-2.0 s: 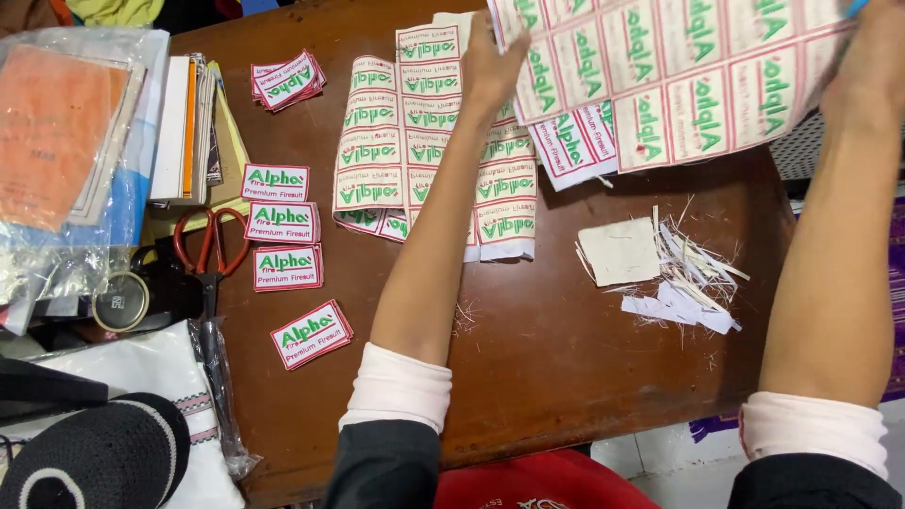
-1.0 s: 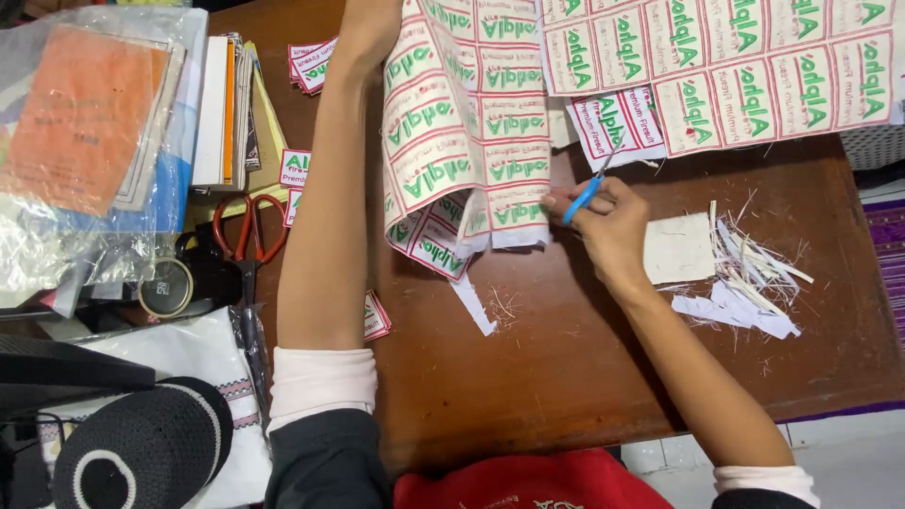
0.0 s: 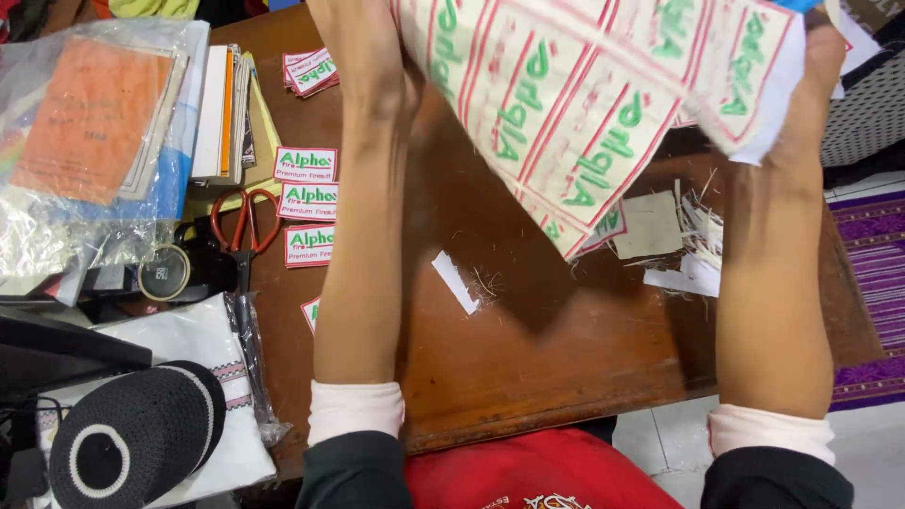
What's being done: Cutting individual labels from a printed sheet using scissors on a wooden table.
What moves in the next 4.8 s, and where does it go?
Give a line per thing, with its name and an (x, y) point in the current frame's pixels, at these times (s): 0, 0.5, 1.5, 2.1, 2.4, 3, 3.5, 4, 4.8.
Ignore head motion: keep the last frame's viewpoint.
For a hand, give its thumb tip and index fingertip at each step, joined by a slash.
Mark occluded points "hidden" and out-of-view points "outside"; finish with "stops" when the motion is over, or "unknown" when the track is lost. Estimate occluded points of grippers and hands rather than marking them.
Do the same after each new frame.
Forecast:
blue-handled scissors: (799, 6) (718, 42) (670, 193) (679, 233) (628, 296) (611, 281) stops
partly cut label sheet: (587, 92) (541, 112) (544, 162) (536, 164) (536, 182) (533, 192) stops
left hand: outside (428, 94)/(416, 70) (514, 159)/(506, 135) (622, 198)/(646, 166) (644, 203)/(654, 170) (655, 204)/(649, 184) (657, 203)/(648, 190) stops
right hand: (742, 13)/(761, 36) (677, 37)/(722, 14) (608, 185)/(649, 185) (633, 226)/(657, 216) (594, 311)/(600, 303) (583, 302)/(604, 294) (579, 299)/(599, 293) (577, 295)/(582, 283) (577, 298)/(589, 291)

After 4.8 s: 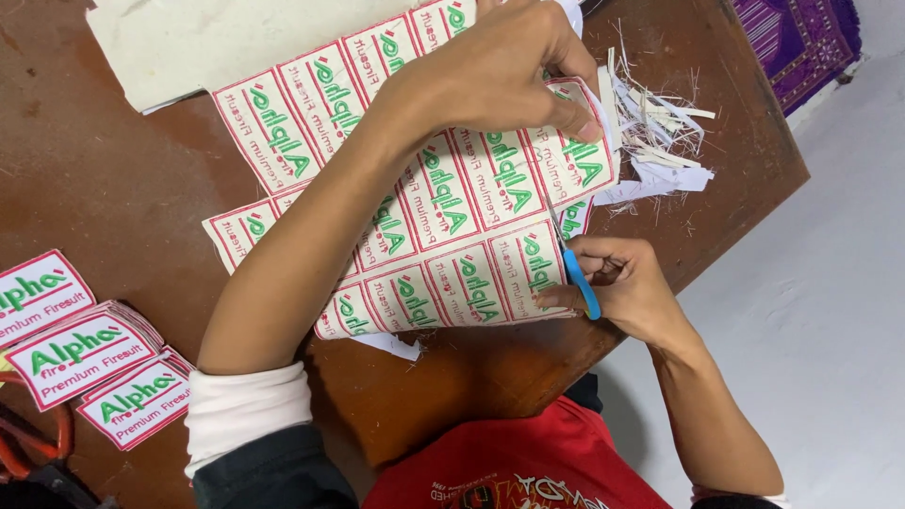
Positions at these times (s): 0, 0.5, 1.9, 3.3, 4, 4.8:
blue-handled scissors: (568, 257) (568, 261) (565, 252) (562, 242) (558, 238) (557, 231)
left hand: (598, 146)/(591, 131) (597, 144)/(560, 132) (592, 140)/(563, 132) (589, 138)/(553, 131) (589, 138)/(547, 127) (595, 142)/(538, 121)
right hand: (540, 302)/(549, 284) (536, 301)/(542, 281) (529, 290)/(577, 291) (526, 278)/(579, 277) (521, 270)/(561, 273) (519, 263)/(562, 265)

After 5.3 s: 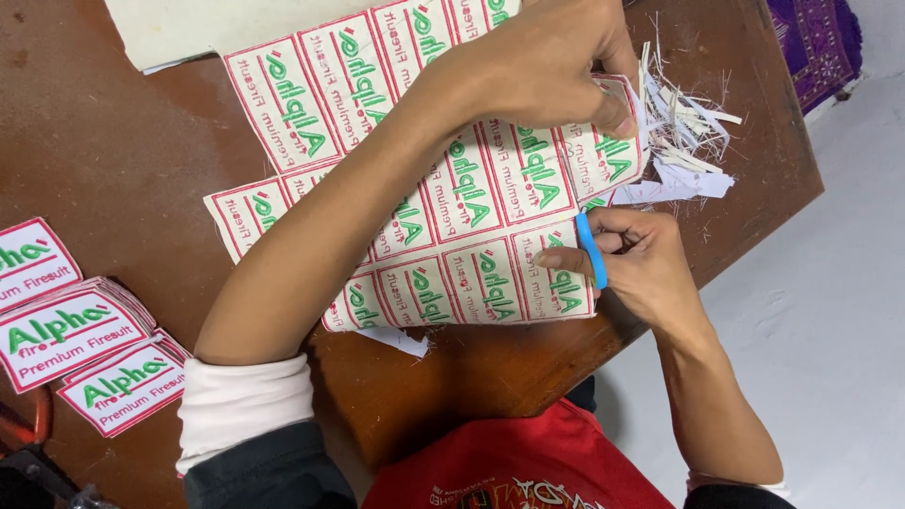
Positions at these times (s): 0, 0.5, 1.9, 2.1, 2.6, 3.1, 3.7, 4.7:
blue-handled scissors: (583, 228) (582, 219) (578, 204) (576, 199) (573, 195) (568, 186) (569, 185) (564, 172)
single Alpha label with white backing edge: (602, 146) (602, 144) (601, 145) (601, 141) (601, 140) (599, 140) (596, 123) (593, 119)
left hand: (626, 137)/(617, 132) (632, 137)/(615, 132) (622, 128)/(594, 132) (624, 128)/(579, 121) (625, 128)/(594, 128) (616, 125)/(611, 130) (624, 90)/(599, 92) (619, 93)/(566, 83)
right hand: (539, 257)/(598, 268) (537, 251)/(594, 262) (533, 234)/(575, 247) (532, 231)/(578, 246) (526, 225)/(576, 241) (521, 221)/(576, 236) (522, 217)/(589, 235) (519, 202)/(587, 221)

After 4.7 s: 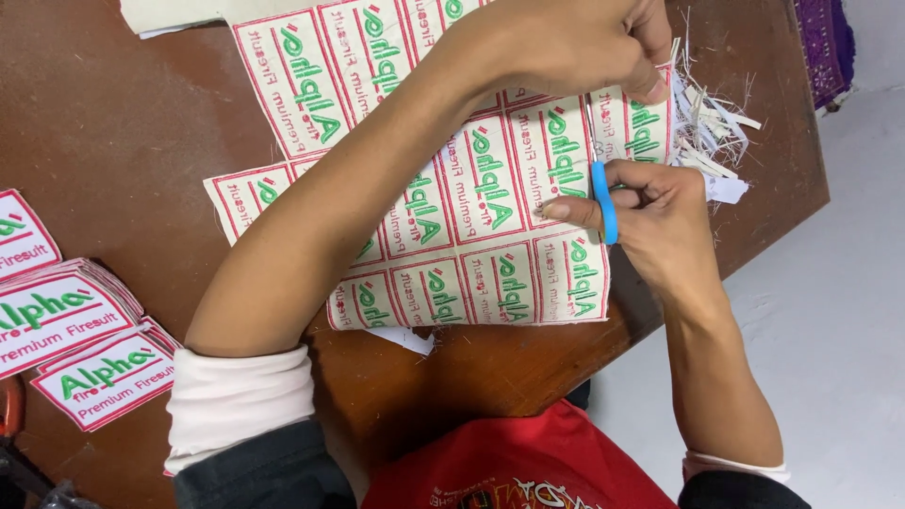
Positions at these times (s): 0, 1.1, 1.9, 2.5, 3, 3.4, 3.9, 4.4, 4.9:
blue-handled scissors: (598, 178) (597, 162) (641, 219) (800, 146) (714, 160) (693, 191) outside outside outside
partly cut label sheet: (424, 147) (421, 145) (430, 143) (430, 143) (432, 110) (460, 125) (410, 157) (598, 3) outside
single Alpha label with white backing edge: (631, 123) (631, 116) (661, 112) (740, 144) (638, 185) (627, 210) outside outside outside
left hand: (659, 97)/(608, 83) (657, 92)/(605, 89) (683, 73)/(633, 78) (834, 127)/(788, 116) (341, 170)/(233, 178) (326, 241)/(176, 231) unknown
right hand: (547, 206)/(618, 231) (541, 189)/(628, 213) (586, 256)/(623, 252) (715, 166)/(776, 130) (655, 183)/(665, 170) (633, 202)/(642, 183) outside unknown

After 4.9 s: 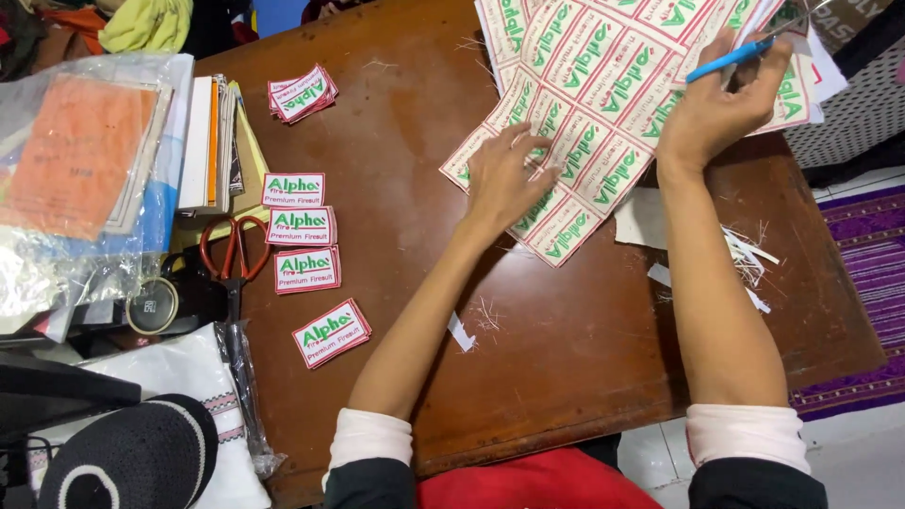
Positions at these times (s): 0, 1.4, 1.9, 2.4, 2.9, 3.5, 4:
blue-handled scissors: (747, 51) (463, 229) (459, 239) stops
partly cut label sheet: (601, 106) (509, 128) stops
single Alpha label with white backing edge: (781, 17) (385, 182) (393, 179) (397, 182) (394, 185) stops
left hand: (557, 170)/(549, 144) (395, 183)/(386, 181) (413, 196)/(392, 181) (422, 202)/(399, 182) stops
right hand: (731, 36)/(761, 26) (445, 261)/(452, 247) (446, 272)/(444, 257) (443, 272)/(439, 254) stops

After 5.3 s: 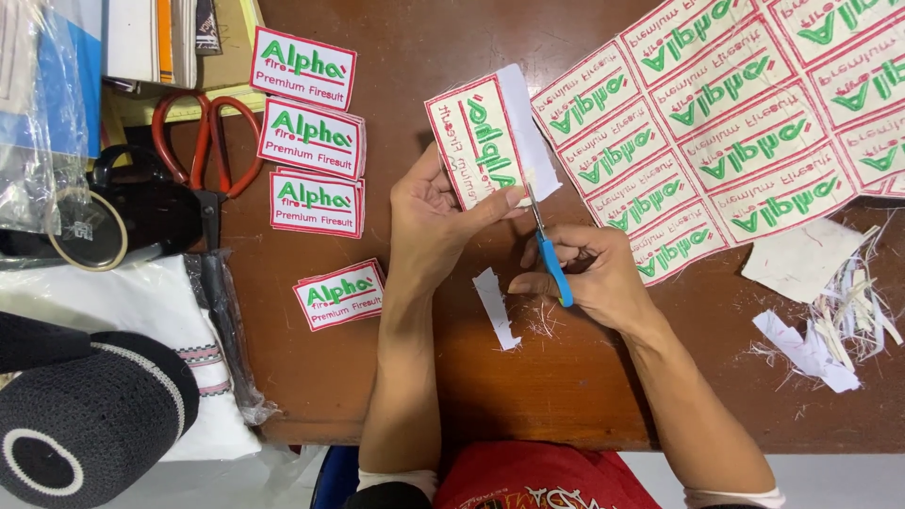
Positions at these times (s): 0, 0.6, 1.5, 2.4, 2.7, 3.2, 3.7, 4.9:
single Alpha label with white backing edge: (479, 146) (478, 144) (484, 147) (490, 150) (490, 149) (491, 151) (489, 155) (496, 167)

